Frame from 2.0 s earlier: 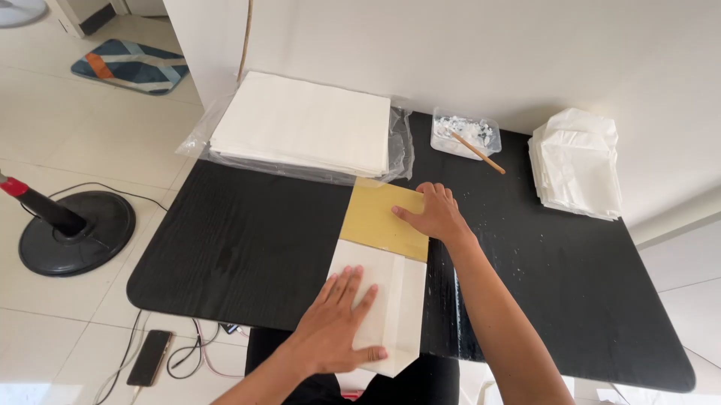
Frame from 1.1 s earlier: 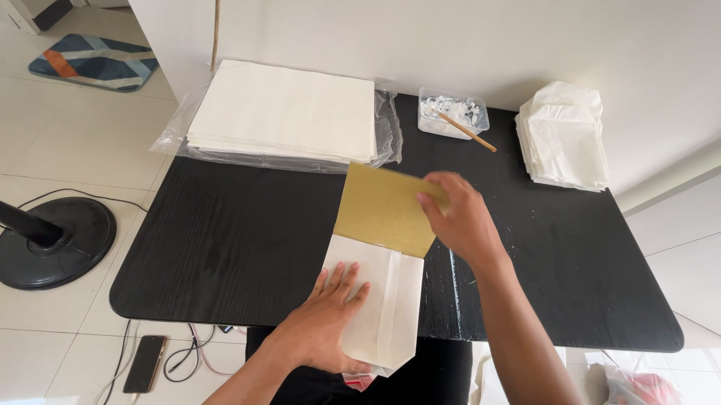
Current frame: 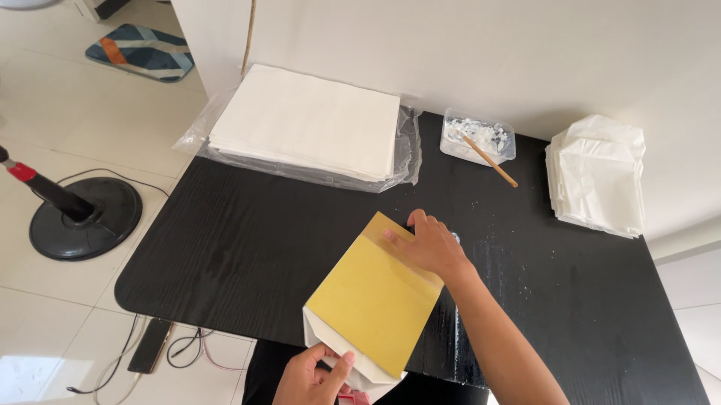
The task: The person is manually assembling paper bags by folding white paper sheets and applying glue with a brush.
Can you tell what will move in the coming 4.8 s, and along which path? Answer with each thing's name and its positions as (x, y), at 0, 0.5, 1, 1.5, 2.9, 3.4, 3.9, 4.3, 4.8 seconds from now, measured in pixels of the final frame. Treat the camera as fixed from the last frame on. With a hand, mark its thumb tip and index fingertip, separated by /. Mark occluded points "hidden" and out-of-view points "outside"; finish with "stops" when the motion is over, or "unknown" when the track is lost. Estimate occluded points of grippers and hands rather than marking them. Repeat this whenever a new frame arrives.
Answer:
yellow cardboard template: (376, 292) (424, 267) (453, 286) (426, 300) (350, 240) (350, 240) (345, 262) (364, 278) (379, 308)
folded white paper bag: (344, 358) (357, 292) (363, 290) (280, 266) (599, 185) (605, 189) stops
left hand: (352, 355)/(347, 369) (356, 301)/(348, 327) (342, 301)/(331, 323) (211, 276)/(215, 281) unknown
right hand: (387, 232)/(409, 230) (485, 204)/(512, 234) (529, 235)/(529, 268) (447, 215)/(454, 233) (650, 179)/(664, 169) (579, 150)/(615, 170) (605, 164)/(650, 177) (492, 263)/(512, 246) (434, 340)/(441, 317)

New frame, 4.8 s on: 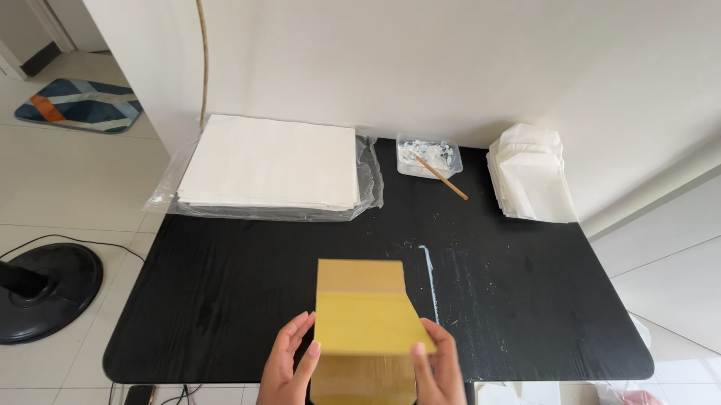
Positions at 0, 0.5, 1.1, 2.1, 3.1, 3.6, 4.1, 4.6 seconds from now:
yellow cardboard template: (365, 326) (361, 303) (360, 285) (374, 278) (360, 282) (358, 276) (357, 268) (357, 263)
white paper sheet: (273, 161) (273, 161) (273, 161) (227, 273) (314, 306) stops
left hand: (316, 345)/(308, 317) (367, 343)/(342, 294) (310, 207)/(303, 181) (220, 328)/(209, 347) (310, 350)/(297, 309) (314, 351)/(300, 307) (318, 359)/(301, 305) (316, 362)/(301, 304)
right hand: (418, 346)/(421, 323) (365, 353)/(393, 311) (360, 380)/(384, 309) (405, 329)/(404, 330) (381, 343)/(384, 342) (377, 337)/(379, 335) (375, 330)/(378, 307) (376, 324)/(375, 305)

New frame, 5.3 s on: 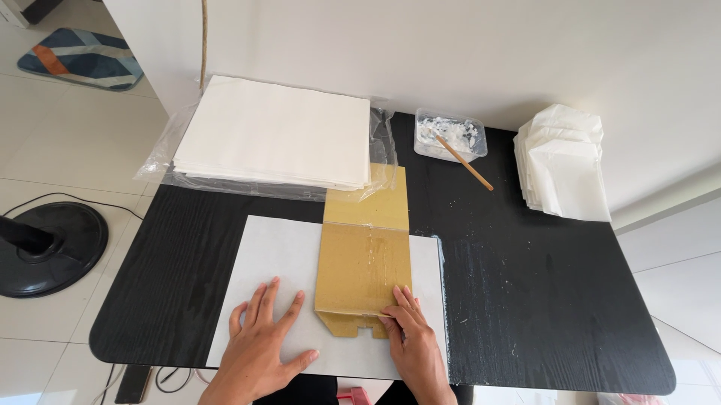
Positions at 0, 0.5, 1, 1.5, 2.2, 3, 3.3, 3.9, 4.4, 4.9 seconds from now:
yellow cardboard template: (365, 250) (364, 251) (363, 250) (363, 252) (363, 250) (364, 251) (380, 246) (376, 210) stops
white paper sheet: (313, 295) (312, 295) (312, 295) (309, 294) (309, 294) (307, 295) (348, 301) (366, 301) stops
left hand: (315, 353)/(302, 294) (317, 352)/(304, 293) (317, 351)/(304, 294) (266, 383)/(251, 283) (271, 386)/(252, 283) (289, 365)/(269, 281) (314, 321)/(300, 259) (363, 285)/(330, 256) (352, 292)/(344, 258) (357, 302)/(350, 254)
right hand: (384, 319)/(381, 315) (382, 322)/(378, 317) (378, 326)/(376, 316) (372, 332)/(380, 303) (382, 331)/(373, 309) (372, 334)/(377, 308) (372, 333)/(378, 306) (393, 321)/(384, 298) (382, 325)/(390, 297) (378, 330)/(387, 297)

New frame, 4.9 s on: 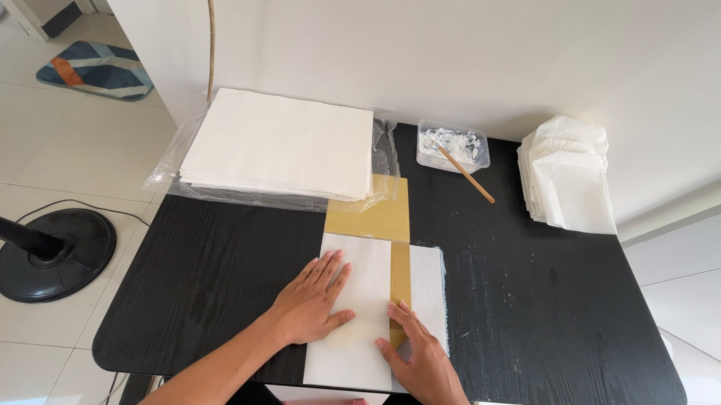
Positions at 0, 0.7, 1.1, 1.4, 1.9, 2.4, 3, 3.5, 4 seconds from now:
left hand: (355, 312)/(349, 264) (359, 339)/(355, 262) (348, 369)/(354, 275) (353, 386)/(346, 295) (335, 393)/(336, 329) (357, 344)/(369, 265) (367, 324)/(370, 265) (369, 323)/(375, 261) (371, 334)/(378, 260)
right hand: (376, 341)/(386, 308) (380, 343)/(386, 311) (379, 344)/(385, 312) (380, 342)/(385, 311) (379, 342)/(385, 310) (405, 286)/(416, 253) (394, 277)/(413, 241) (423, 270)/(431, 241) (394, 270)/(400, 238)

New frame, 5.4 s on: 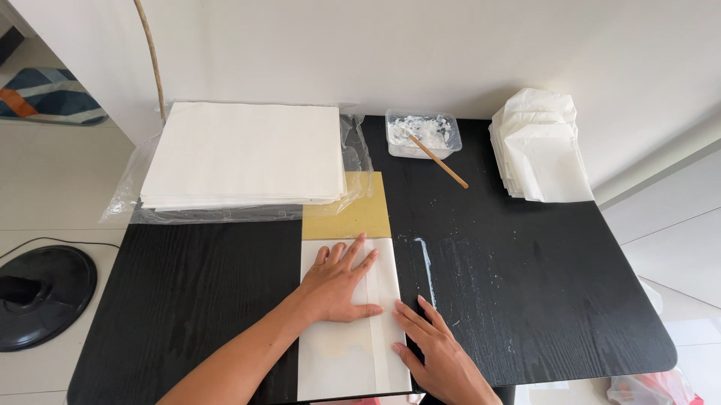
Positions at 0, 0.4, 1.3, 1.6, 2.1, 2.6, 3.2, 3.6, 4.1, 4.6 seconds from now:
white paper sheet: (353, 322) (352, 321) (352, 321) (352, 322) (353, 323) (352, 323) (354, 323) (352, 322) (362, 322) (368, 317)
left hand: (382, 311)/(376, 252) (381, 312)/(373, 252) (381, 317)/(369, 248) (380, 318)/(369, 248) (381, 318)/(369, 247) (381, 322)/(367, 254) (381, 318)/(369, 247) (381, 303)/(371, 244) (383, 301)/(370, 244) (412, 309)/(419, 267)
right hand: (395, 347)/(394, 311) (398, 335)/(392, 303) (393, 304)/(392, 264) (403, 371)/(403, 312) (401, 350)/(397, 309) (390, 281)/(388, 250) outside/(396, 337) (375, 393)/(382, 350) (435, 368)/(444, 338) (430, 360)/(446, 336)

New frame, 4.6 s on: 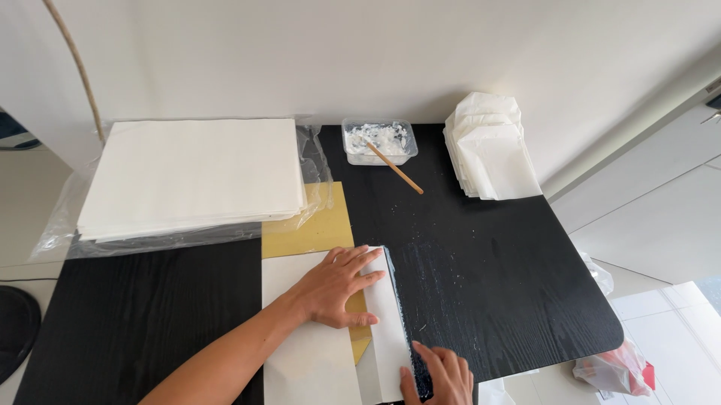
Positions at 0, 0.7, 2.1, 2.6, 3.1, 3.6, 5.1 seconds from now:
white paper sheet: (335, 332) (333, 311) (326, 287) (326, 288) (325, 288) (328, 309) (328, 326)
wooden glue brush: (393, 166) (393, 166) (426, 143) (425, 143) (437, 137) (480, 164) (454, 272)
right hand: (401, 367)/(415, 342) (388, 185)/(401, 152) (419, 139)/(414, 141) (420, 140)/(415, 143) (431, 131)/(428, 134) (499, 155)/(485, 160) (423, 264)/(415, 261)

